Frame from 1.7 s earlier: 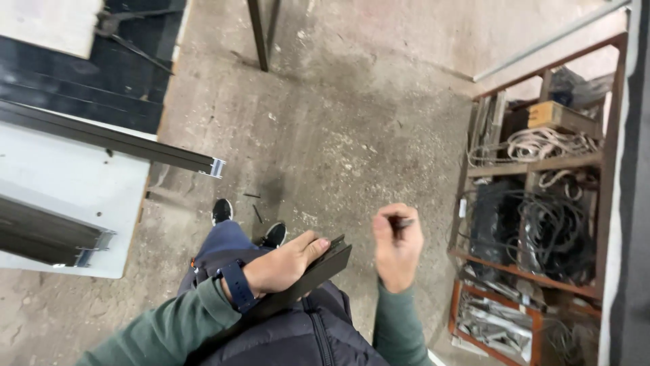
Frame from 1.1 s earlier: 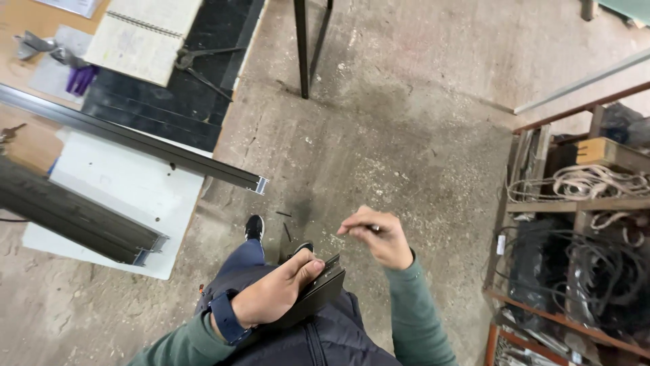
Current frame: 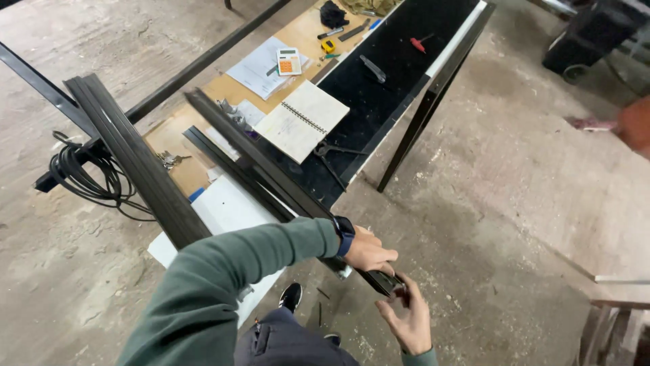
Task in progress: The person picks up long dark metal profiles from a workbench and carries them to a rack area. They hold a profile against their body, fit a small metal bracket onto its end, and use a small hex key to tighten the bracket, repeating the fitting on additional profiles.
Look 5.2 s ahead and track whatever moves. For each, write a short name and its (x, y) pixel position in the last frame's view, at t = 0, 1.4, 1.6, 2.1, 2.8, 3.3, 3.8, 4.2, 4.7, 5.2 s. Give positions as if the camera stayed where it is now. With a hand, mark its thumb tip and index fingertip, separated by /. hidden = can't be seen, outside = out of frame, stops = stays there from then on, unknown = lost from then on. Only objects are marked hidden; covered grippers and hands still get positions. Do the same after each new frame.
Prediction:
short dark metal profile: (284, 187) (298, 155) stops
long dark slotted metal profile: (144, 163) (201, 165) (198, 162) (182, 153) (212, 141) (215, 136) (214, 134) (220, 135) (223, 138) (219, 134)
small thin metal hand tool: hidden hidden hidden (327, 291) (321, 300) (316, 295) (318, 283) (316, 278) (314, 272) (313, 281)
left hand: (388, 280)/(385, 262) (266, 264)/(272, 249) (287, 266)/(279, 254) (293, 289)/(296, 256) (292, 267)/(298, 234) (289, 261)/(297, 231) stops
right hand: (380, 303)/(395, 278) (314, 298)/(323, 286) (312, 303)/(320, 296) (312, 289)/(314, 288) (321, 309)/(324, 302) (321, 298)/(318, 291) (322, 279)/(321, 276) (325, 315)/(324, 312) (322, 283)/(321, 279) (321, 279)/(320, 275)

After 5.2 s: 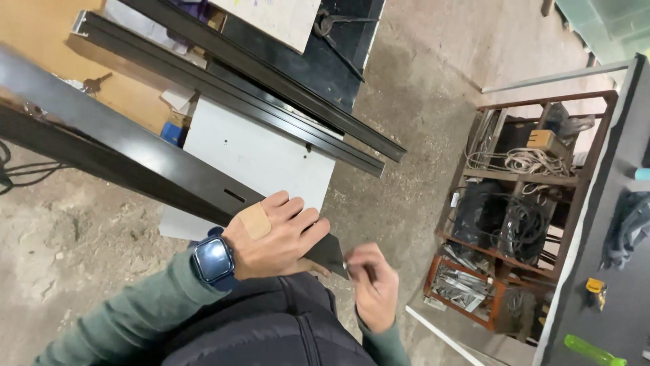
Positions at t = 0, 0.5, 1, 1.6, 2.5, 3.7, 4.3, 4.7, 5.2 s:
long dark slotted metal profile: (114, 131) (122, 136) (120, 140) (120, 146) (116, 146) (116, 144) (115, 144) (123, 143) (127, 141)
small thin metal hand tool: (344, 264) (342, 264) (351, 277) (363, 242) (357, 232) (341, 262) (338, 252) (359, 229) (367, 267)
left hand: (321, 275)/(318, 221) (317, 276)/(324, 213) (313, 275)/(323, 212) (316, 277)/(322, 215) (314, 271)/(323, 219) (317, 286)/(320, 223) (317, 284)/(323, 217) (317, 278)/(325, 216) (310, 256)/(323, 221)
right hand: (352, 259)/(351, 257) (357, 267)/(358, 265) (356, 270)/(373, 277) (356, 246)/(373, 247) (351, 247)/(349, 216) (352, 261)/(347, 259) (350, 258)/(363, 254) (348, 237)/(362, 227) (349, 294)/(357, 261)

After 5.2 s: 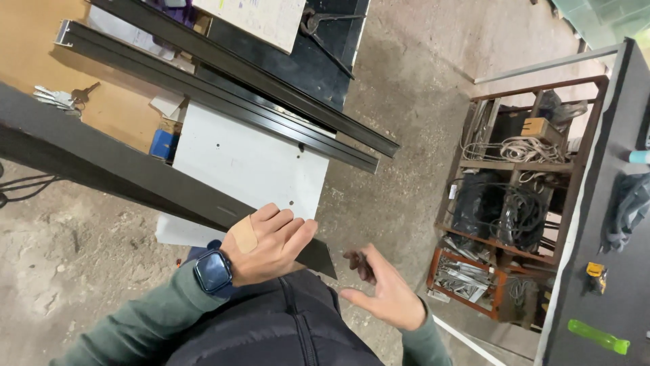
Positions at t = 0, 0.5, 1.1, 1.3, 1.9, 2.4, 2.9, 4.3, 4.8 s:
long dark slotted metal profile: (106, 158) (111, 163) (99, 154) (97, 153) (105, 153) (100, 152) (134, 172) (142, 171) (163, 164)
small thin metal hand tool: (362, 264) (350, 270) (340, 260) (337, 256) (326, 246) (353, 301) (349, 274) (359, 264) (344, 272)
left hand: (301, 257)/(310, 222) (303, 260)/(310, 230) (310, 272)/(303, 235) (312, 275)/(304, 235) (309, 277)/(303, 234) (309, 274)/(304, 234) (303, 250)/(313, 247) (320, 253)/(315, 246) (331, 270)/(327, 228)
right hand: (345, 292)/(352, 259) (359, 276)/(351, 261) (335, 304)/(336, 258) (344, 322)/(345, 274) (343, 250)/(340, 244) (362, 288)/(360, 283) (363, 278)/(360, 272) (373, 276)/(371, 267) (345, 276)/(344, 268)

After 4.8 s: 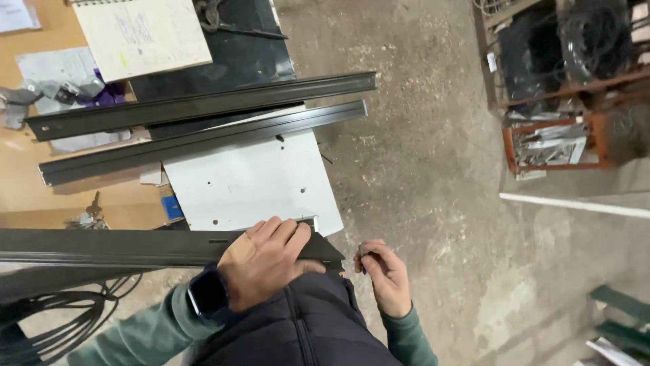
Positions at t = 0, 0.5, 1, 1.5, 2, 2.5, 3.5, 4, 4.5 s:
long dark slotted metal profile: (102, 250) (301, 271) (307, 275) (306, 274) (298, 281) (266, 279) (241, 264) stops
small thin metal hand tool: (363, 256) (347, 288) (344, 287) (347, 281) (353, 286) (347, 289) (334, 295) (348, 278) (377, 294)
left hand: (321, 269)/(303, 230) (327, 275)/(313, 257) (323, 270)/(303, 259) (315, 280)/(299, 263) (304, 313)/(304, 266) (324, 291)/(318, 282) (326, 260)/(318, 282) (324, 260)/(316, 282) (320, 260)/(323, 268)
right hand: (365, 259)/(361, 252) (354, 298)/(356, 293) (352, 296)/(369, 305) (355, 290)/(380, 307) (353, 295)/(376, 306) (345, 307)/(355, 316) (341, 298)/(347, 321) (347, 293)/(349, 318) (383, 308)/(394, 309)

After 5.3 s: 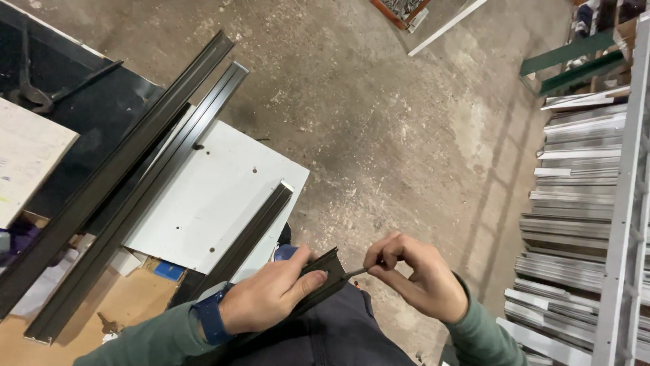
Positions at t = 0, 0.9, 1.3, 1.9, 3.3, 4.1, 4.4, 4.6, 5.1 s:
small thin metal hand tool: (361, 270) (356, 271) (348, 272) (346, 269) (350, 267) (353, 275) (361, 271) (366, 262) (345, 272)
right hand: (373, 271)/(391, 268) (362, 274)/(381, 277) (361, 269)/(384, 273) (348, 271)/(365, 281) (347, 270)/(358, 280) (355, 276)/(366, 288) (371, 276)/(382, 283) (371, 276)/(378, 269) (352, 282)/(351, 269)

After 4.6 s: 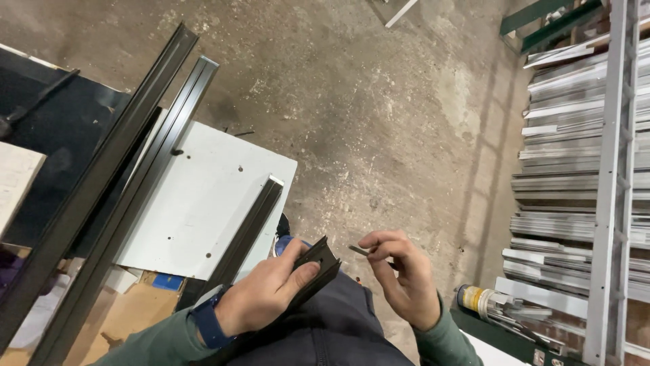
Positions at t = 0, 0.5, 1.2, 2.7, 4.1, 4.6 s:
long dark slotted metal profile: (289, 305) (294, 301) (295, 299) (302, 283) (303, 292) (299, 291)
small thin metal hand tool: (362, 251) (340, 263) (353, 262) (326, 248) (329, 238) (329, 248)
left hand: (315, 264)/(308, 261) (313, 267)/(298, 262) (314, 266)/(301, 262) (317, 279)/(301, 272) (311, 286)/(292, 276) (310, 288)/(290, 275)
right hand: (367, 264)/(374, 258) (349, 272)/(346, 260) (348, 260)/(348, 255) (344, 243)/(338, 238) (341, 237)/(322, 235) (330, 252)/(330, 248)

